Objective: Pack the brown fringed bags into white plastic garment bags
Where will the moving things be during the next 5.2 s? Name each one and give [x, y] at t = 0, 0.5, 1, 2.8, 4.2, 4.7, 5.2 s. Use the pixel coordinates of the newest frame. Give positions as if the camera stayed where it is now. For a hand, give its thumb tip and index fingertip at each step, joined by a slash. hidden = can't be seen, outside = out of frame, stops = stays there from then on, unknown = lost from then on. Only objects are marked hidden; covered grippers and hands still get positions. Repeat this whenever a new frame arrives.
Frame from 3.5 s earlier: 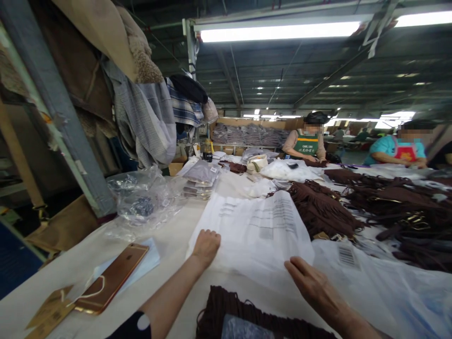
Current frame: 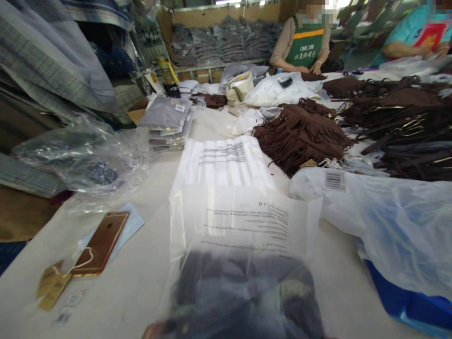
brown fringed bag: hidden [241, 271] [242, 286] [193, 282] [176, 245] [169, 237] [143, 258]
translucent white plastic garment bag: hidden [235, 224] [235, 224] [233, 224] [225, 211] [217, 199] [219, 202]

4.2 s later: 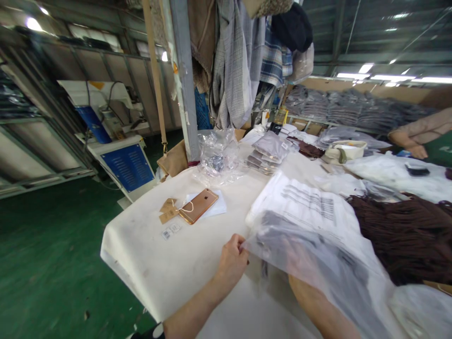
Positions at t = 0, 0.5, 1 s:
brown fringed bag: [314, 259] [313, 247] [310, 249]
translucent white plastic garment bag: [316, 256] [316, 241] [314, 244]
left hand: [244, 246]/[246, 248] [257, 245]/[259, 235] [263, 253]/[263, 246]
right hand: [291, 258]/[279, 238] [297, 247]/[288, 235] [300, 259]/[282, 245]

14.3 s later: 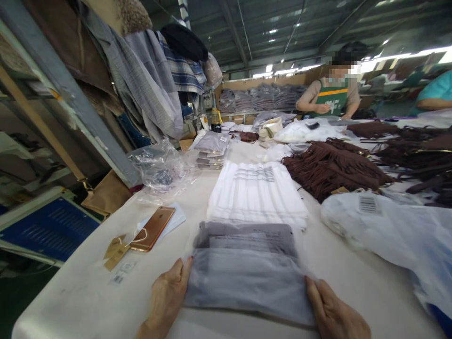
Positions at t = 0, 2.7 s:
left hand: [184, 266]/[188, 266] [246, 275]/[255, 254]
right hand: [310, 293]/[305, 292] [314, 293]/[325, 317]

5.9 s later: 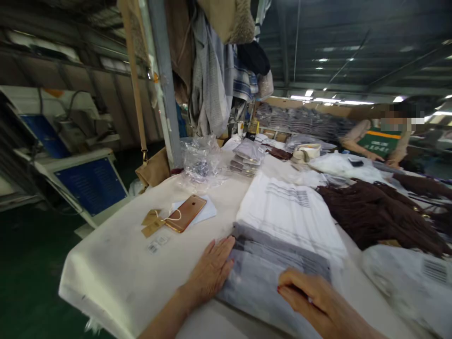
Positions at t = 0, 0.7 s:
right hand: [282, 292]/[287, 312] [248, 250]/[254, 249]

